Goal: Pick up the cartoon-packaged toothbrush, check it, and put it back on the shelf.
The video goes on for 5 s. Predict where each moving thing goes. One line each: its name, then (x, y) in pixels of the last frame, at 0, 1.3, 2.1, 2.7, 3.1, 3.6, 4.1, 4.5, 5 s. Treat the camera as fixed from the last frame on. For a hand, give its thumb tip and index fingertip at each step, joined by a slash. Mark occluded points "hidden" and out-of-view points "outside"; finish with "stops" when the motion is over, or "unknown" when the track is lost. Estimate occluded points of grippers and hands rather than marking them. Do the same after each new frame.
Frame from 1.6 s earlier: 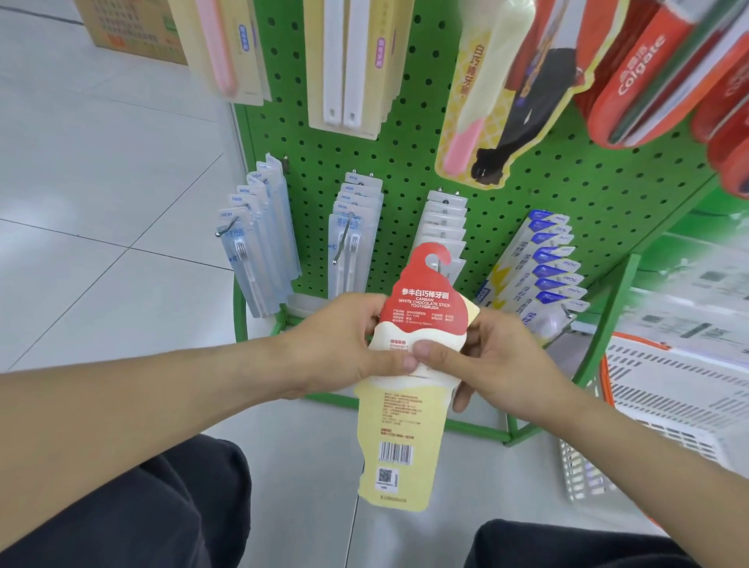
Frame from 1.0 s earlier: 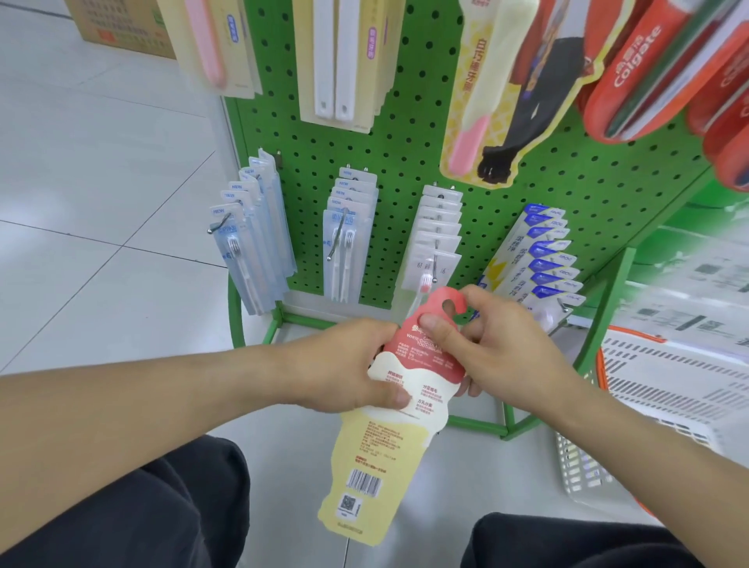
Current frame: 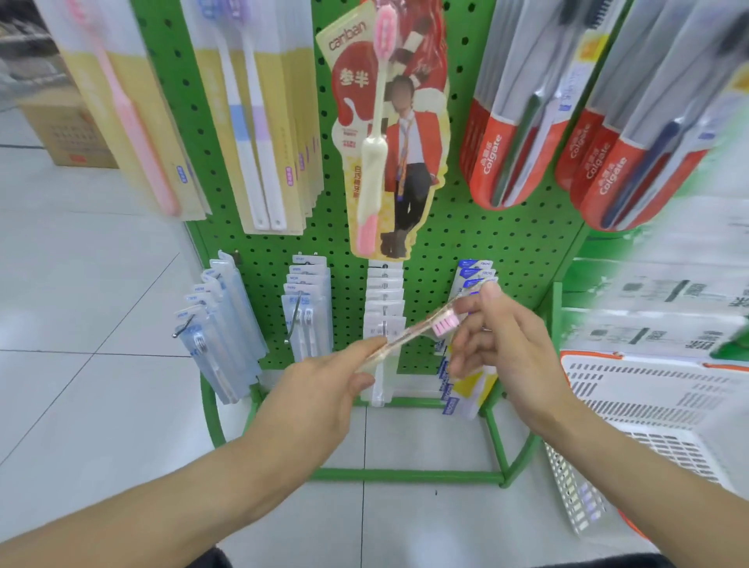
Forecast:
cartoon-packaged Canban toothbrush: (384, 349) (409, 147) (399, 153) (383, 148) (388, 150) (393, 147) (397, 136) (393, 138) (396, 132)
cartoon-packaged Canban toothbrush: hidden hidden hidden hidden hidden (450, 36) outside outside (456, 333)
left hand: (369, 370)/(400, 331) (385, 280)/(369, 231) (387, 208)/(359, 177) (365, 186)/(365, 184) (368, 186)/(367, 189) (375, 183)/(368, 189) (389, 161)/(370, 186) (383, 166)/(369, 188) (354, 247)/(365, 250)
right hand: (476, 283)/(450, 315) (417, 254)/(409, 240) (410, 254)/(408, 247) outside outside outside outside outside (468, 133)/(449, 128)

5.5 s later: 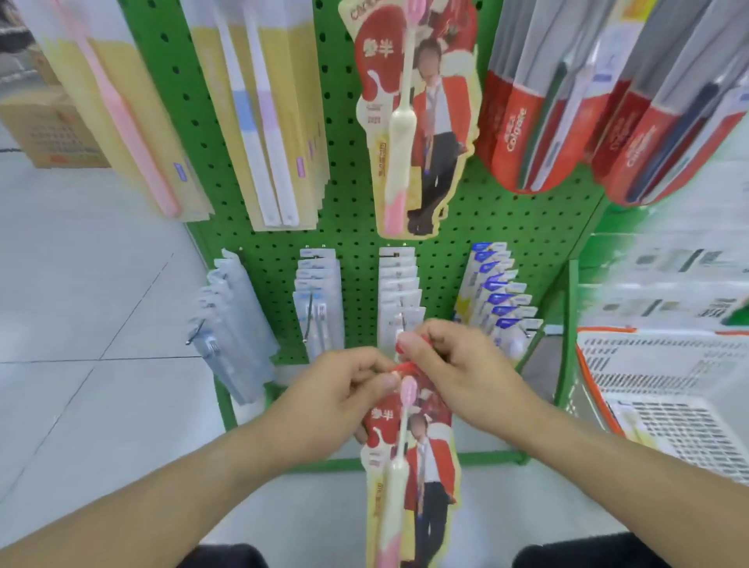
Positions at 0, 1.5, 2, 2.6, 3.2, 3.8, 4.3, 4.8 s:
cartoon-packaged Canban toothbrush: (410, 468) (413, 437) (407, 402) (378, 375) (388, 341) (366, 369) (363, 363) (372, 371)
left hand: (391, 376)/(394, 390) (394, 367)/(400, 364) (374, 351)/(381, 335) (369, 346)/(351, 322) (379, 418)/(387, 384) (374, 409)/(341, 386) (358, 417)/(383, 390) (366, 399)/(375, 371)
right hand: (399, 338)/(405, 360) (390, 366)/(400, 333) (389, 393)/(399, 399) (398, 451)/(391, 419) (394, 412)/(396, 373) (379, 438)/(387, 412) (362, 454)/(385, 360) (374, 414)/(413, 300)

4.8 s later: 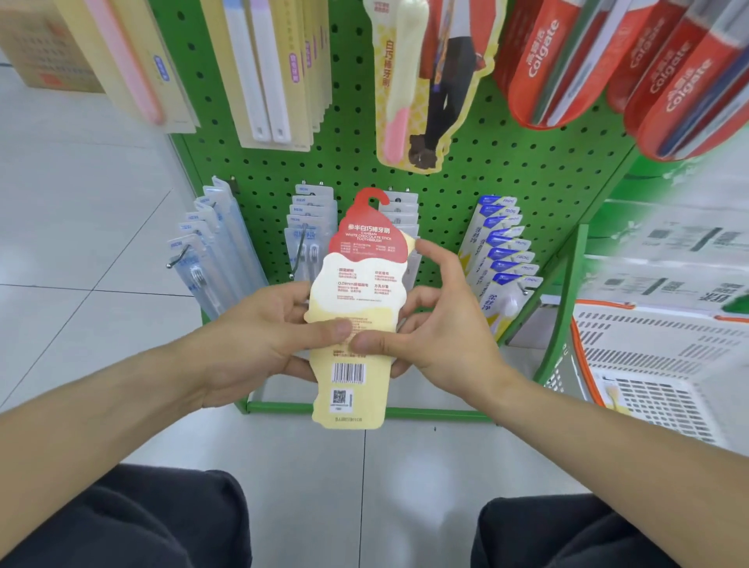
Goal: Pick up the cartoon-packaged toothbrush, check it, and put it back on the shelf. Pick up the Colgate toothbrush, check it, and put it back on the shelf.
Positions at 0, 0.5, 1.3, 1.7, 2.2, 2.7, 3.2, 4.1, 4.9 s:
cartoon-packaged Canban toothbrush: (358, 310) (367, 351) (359, 377) (376, 317) (436, 205) outside outside outside outside
Colgate toothbrush twin pack: (579, 26) (579, 26) (579, 26) (579, 26) (579, 26) (579, 26) (579, 26) (579, 26) (539, 26)
left hand: (349, 335)/(362, 311) (363, 349)/(364, 350) (361, 373)/(360, 375) (378, 404)/(370, 267) (382, 287)/(411, 253) (406, 133)/(400, 97) (417, 140)/(385, 42) (416, 180)/(418, 215) (535, 124)/(505, 135)
right hand: (356, 353)/(410, 243) (372, 337)/(404, 277) (410, 268)/(413, 296) (465, 239)/(450, 273) (534, 192)/(493, 206) (423, 171)/(427, 162) (437, 176)/(443, 179) (570, 148)/(577, 144) (609, 80)/(602, 72)

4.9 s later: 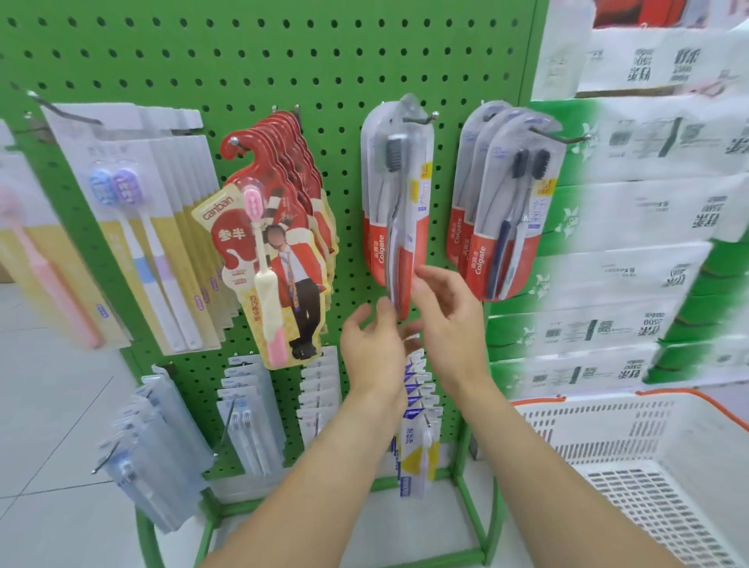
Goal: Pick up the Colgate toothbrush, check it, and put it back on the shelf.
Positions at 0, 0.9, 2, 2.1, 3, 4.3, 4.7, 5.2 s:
Colgate toothbrush twin pack: (404, 211) (400, 293) (403, 527) (395, 528) (404, 529) (378, 536) (376, 510) (377, 469)
left hand: (387, 300)/(377, 303) (396, 358)/(403, 362) (386, 469)/(396, 468) (386, 463)/(390, 468) (356, 431)/(378, 426) (370, 470)/(356, 421) (363, 467)/(368, 452) (368, 487)/(371, 450)
right hand: (414, 277)/(412, 270) (431, 341)/(421, 342) (379, 456)/(377, 408) (372, 451)/(377, 405) (372, 444)/(368, 421) (375, 443)/(367, 418) (379, 459)/(375, 409) (373, 446)/(376, 412)

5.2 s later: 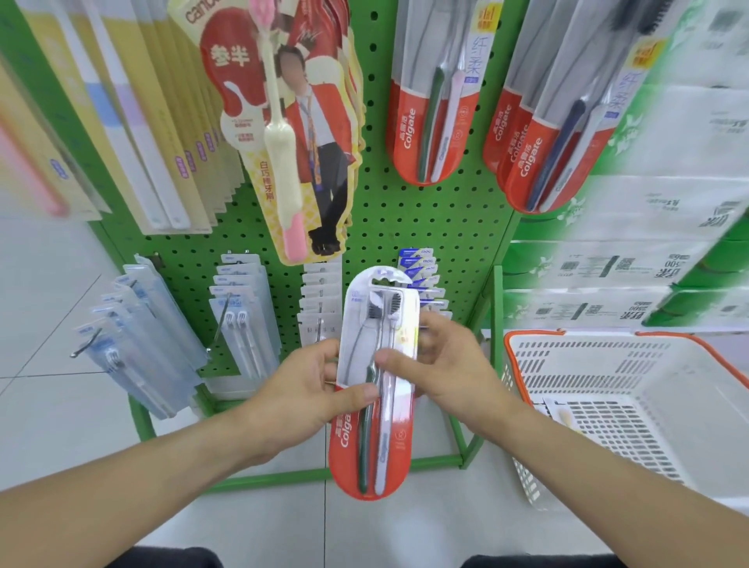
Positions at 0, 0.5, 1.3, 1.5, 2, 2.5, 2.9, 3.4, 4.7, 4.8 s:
Colgate toothbrush twin pack: (376, 381) (389, 363) (398, 323) (398, 323) (374, 323) (378, 348) (365, 341) (366, 369) (362, 446) (367, 456)
left hand: (373, 395)/(378, 359) (388, 415)/(386, 383) (390, 410)/(376, 328) (389, 412)/(383, 337) (385, 403)/(367, 353) (371, 436)/(394, 387) (369, 405)/(363, 351) (358, 429)/(369, 381) (353, 383)/(358, 380) (354, 382)/(361, 382)
right hand: (381, 355)/(387, 322) (388, 392)/(383, 362) (387, 399)/(389, 358) (385, 392)/(385, 348) (384, 403)/(379, 364) (379, 438)/(405, 375) (376, 424)/(414, 366) (369, 410)/(377, 343) (361, 425)/(380, 375) (359, 424)/(374, 356)

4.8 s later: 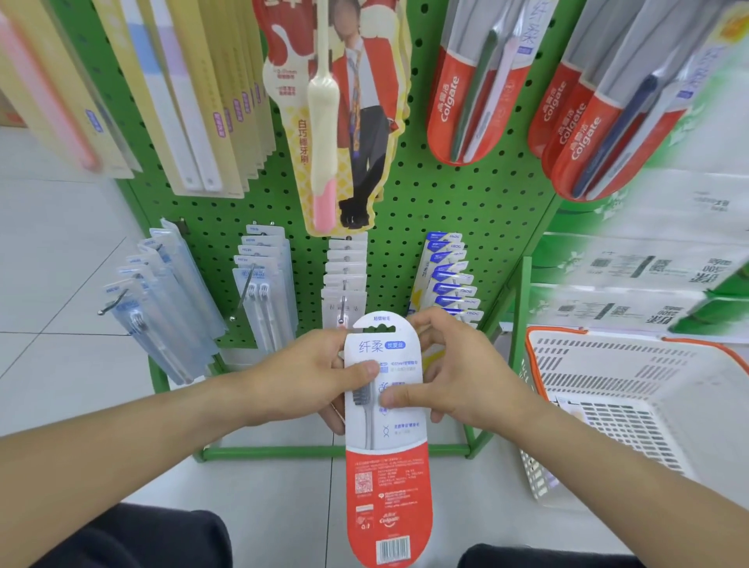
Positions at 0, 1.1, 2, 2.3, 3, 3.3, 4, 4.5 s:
Colgate toothbrush twin pack: (386, 437) (372, 406) (434, 196) (459, 93) (554, 13) (547, 49) (562, 27) (566, 36)
left hand: (377, 363)/(383, 362) (377, 320)/(369, 324) (372, 259)/(399, 231) (396, 193)/(405, 155) (437, 181)/(451, 82) (445, 188)/(457, 99) (497, 88)/(504, 70) (507, 101)/(512, 103)
right hand: (381, 405)/(399, 338) (414, 322)/(411, 326) (424, 276)/(485, 196) (405, 252)/(494, 153) (466, 207)/(585, 113) (472, 213)/(587, 121) outside outside

